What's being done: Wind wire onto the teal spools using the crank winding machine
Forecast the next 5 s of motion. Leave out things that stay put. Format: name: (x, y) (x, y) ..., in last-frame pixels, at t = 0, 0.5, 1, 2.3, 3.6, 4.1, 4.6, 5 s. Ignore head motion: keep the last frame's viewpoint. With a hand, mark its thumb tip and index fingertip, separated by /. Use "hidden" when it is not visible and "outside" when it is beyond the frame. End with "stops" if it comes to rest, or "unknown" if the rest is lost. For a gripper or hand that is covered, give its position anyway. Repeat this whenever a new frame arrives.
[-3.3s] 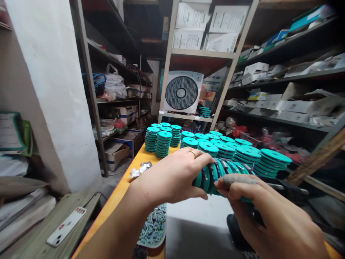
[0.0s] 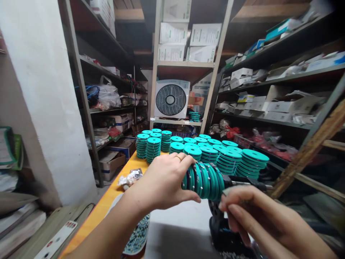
left hand: (202, 200)/(196, 164) (201, 201)/(196, 167) (198, 203)/(195, 167) (197, 201)/(191, 170) (230, 210)/(214, 156) (230, 207)/(215, 166) (225, 206)/(215, 174) (225, 206)/(213, 175)
right hand: (226, 207)/(219, 200) (203, 182)/(202, 179) (202, 183)/(201, 184) (214, 206)/(203, 187) unknown

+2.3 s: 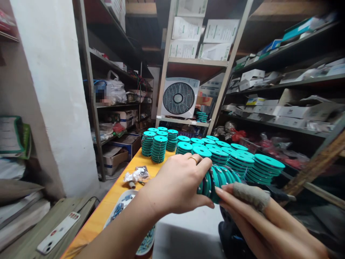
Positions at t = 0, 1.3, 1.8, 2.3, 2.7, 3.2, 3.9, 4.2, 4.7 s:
left hand: (215, 207)/(208, 173) (254, 221)/(234, 159) (253, 217)/(234, 170) (247, 216)/(235, 179) (247, 215)/(233, 180) (246, 215)/(232, 180) (243, 213)/(232, 181) stops

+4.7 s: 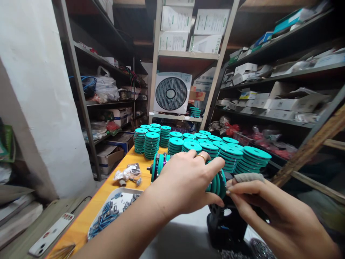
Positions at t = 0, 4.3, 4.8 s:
teal spool: (156, 168) (147, 168) (147, 168)
small dark spindle nut: (151, 169) (144, 169) hidden
left hand: (223, 203)/(215, 173) (132, 170)/(134, 171) (138, 194)/(138, 190)

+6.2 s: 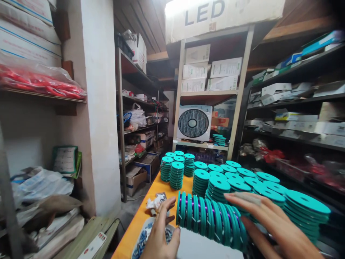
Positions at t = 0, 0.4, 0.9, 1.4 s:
row of teal spools: (213, 219) (207, 217) (205, 216) (200, 210)
teal spool: (181, 209) (180, 209) (177, 209) (166, 205)
left hand: (178, 225)/(176, 200) (178, 224)/(176, 200) (180, 228)/(178, 188) (170, 227)/(168, 186)
right hand: (239, 229)/(222, 201) (206, 214)/(191, 193) (191, 226)/(181, 185) (184, 216)/(175, 183)

